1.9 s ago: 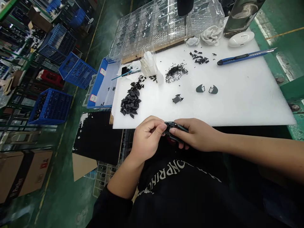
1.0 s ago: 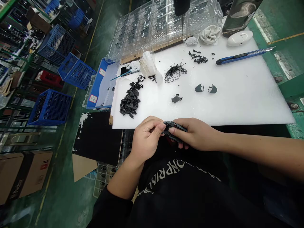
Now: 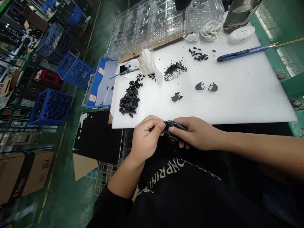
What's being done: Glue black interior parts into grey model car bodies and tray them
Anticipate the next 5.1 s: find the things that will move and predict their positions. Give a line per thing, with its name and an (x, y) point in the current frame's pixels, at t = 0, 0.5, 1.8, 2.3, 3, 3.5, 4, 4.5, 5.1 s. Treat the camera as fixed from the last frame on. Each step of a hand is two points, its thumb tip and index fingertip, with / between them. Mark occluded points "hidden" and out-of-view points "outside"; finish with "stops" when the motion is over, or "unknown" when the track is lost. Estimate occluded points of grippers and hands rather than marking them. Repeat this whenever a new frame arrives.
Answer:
grey model car body: (174, 130) (174, 127) (175, 132) (173, 134) (176, 131) (173, 127) (175, 130) (172, 137) (171, 136)
left hand: (165, 122)/(166, 130) (165, 129)/(162, 118) (173, 149)/(163, 128) (166, 121)/(165, 131) (169, 146)/(165, 125) (171, 130)/(164, 124) (171, 146)/(160, 124) (172, 153)/(170, 133) (180, 154)/(165, 135)
right hand: (168, 132)/(173, 136) (169, 129)/(172, 134) (175, 126)/(170, 120) (179, 127)/(169, 123) (177, 125)/(170, 120) (171, 131)/(173, 134) (177, 128)/(173, 126) (177, 129)/(170, 127) (175, 130)/(171, 126)

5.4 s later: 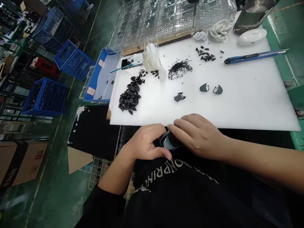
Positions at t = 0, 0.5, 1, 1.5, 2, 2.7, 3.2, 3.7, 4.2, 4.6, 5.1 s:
grey model car body: (172, 140) (173, 138) (173, 139) (174, 139) (173, 138) (175, 138) (179, 140) (183, 140) (183, 140) (183, 140) (185, 138)
left hand: (175, 162)/(164, 141) (183, 153)/(164, 138) (181, 153)/(163, 143) (181, 154)/(163, 143) (177, 154)/(163, 140) (167, 139)/(161, 147) (174, 146)/(164, 152) (184, 153)/(173, 153) (185, 145)/(175, 152) (171, 132)/(175, 151) (179, 137)/(176, 151)
right hand: (178, 131)/(172, 128) (177, 131)/(173, 127) (177, 132)/(172, 128) (178, 132)/(173, 128) (179, 129)/(174, 128) (179, 128)/(172, 127) (178, 129)/(171, 128) (180, 127)/(174, 129) (180, 129)/(175, 129) (180, 129)/(176, 129) (180, 125)/(175, 126)

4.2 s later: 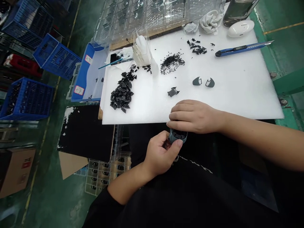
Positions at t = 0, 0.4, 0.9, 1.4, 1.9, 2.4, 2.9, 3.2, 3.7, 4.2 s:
grey model car body: (178, 135) (178, 134) (180, 133) (179, 130) (179, 131) (180, 129) (174, 122) (173, 122) (175, 124) (173, 123)
left hand: (180, 140)/(171, 147) (166, 127)/(171, 147) (175, 131)/(172, 146) (187, 142)/(173, 143) (187, 143)/(173, 144) (180, 143)/(175, 138) (174, 123)/(168, 113) (174, 121)/(171, 115) (172, 127)/(174, 114) (173, 120)/(170, 108)
right hand: (175, 123)/(170, 124) (174, 124)/(170, 124) (175, 120)/(170, 122) (176, 119)/(170, 120) (176, 119)/(170, 120) (176, 119)/(171, 121) (168, 138)/(167, 134) (168, 139)/(168, 139) (165, 144)/(169, 141) (164, 139)/(167, 140)

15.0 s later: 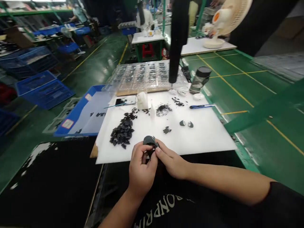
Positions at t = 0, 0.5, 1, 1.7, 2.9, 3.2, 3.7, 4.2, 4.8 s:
grey model car body: (150, 145) (168, 155) (171, 161) (172, 164) (170, 163) (171, 168) (167, 174) (165, 175) (165, 177)
left hand: (154, 153)/(151, 149) (158, 157)/(158, 139) (163, 167)/(163, 146) (165, 175)/(163, 151) (163, 163)/(161, 157) (165, 177)/(159, 164) (160, 184)/(156, 167) (169, 193)/(162, 170) (171, 199)/(159, 175)
right hand: (155, 148)/(146, 143) (168, 144)/(163, 158) (170, 149)/(165, 166) (170, 153)/(166, 165) (170, 169)/(162, 166) (171, 180)/(162, 162) (169, 186)/(160, 163) stops

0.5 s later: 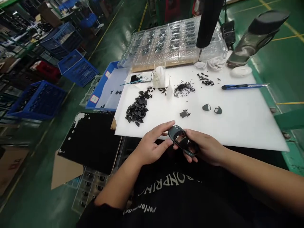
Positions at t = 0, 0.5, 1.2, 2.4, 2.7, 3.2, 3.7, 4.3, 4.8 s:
grey model car body: (183, 141) (186, 148) (187, 152) (185, 149) (184, 155) (179, 159) (177, 159) stops
left hand: (171, 141)/(174, 122) (175, 151)/(178, 131) (177, 159)/(178, 136) (176, 147)/(175, 142) (176, 161)/(172, 149) (171, 167)/(168, 150) (179, 178)/(174, 154) (181, 184)/(171, 158) (181, 182)/(170, 159)
right hand: (185, 129)/(177, 142) (187, 135)/(179, 151) (187, 139)/(179, 150) (184, 156)/(175, 150) (183, 165)/(175, 146) (180, 171)/(173, 147) (181, 167)/(172, 147) (181, 169)/(173, 148) (180, 171)/(173, 149)

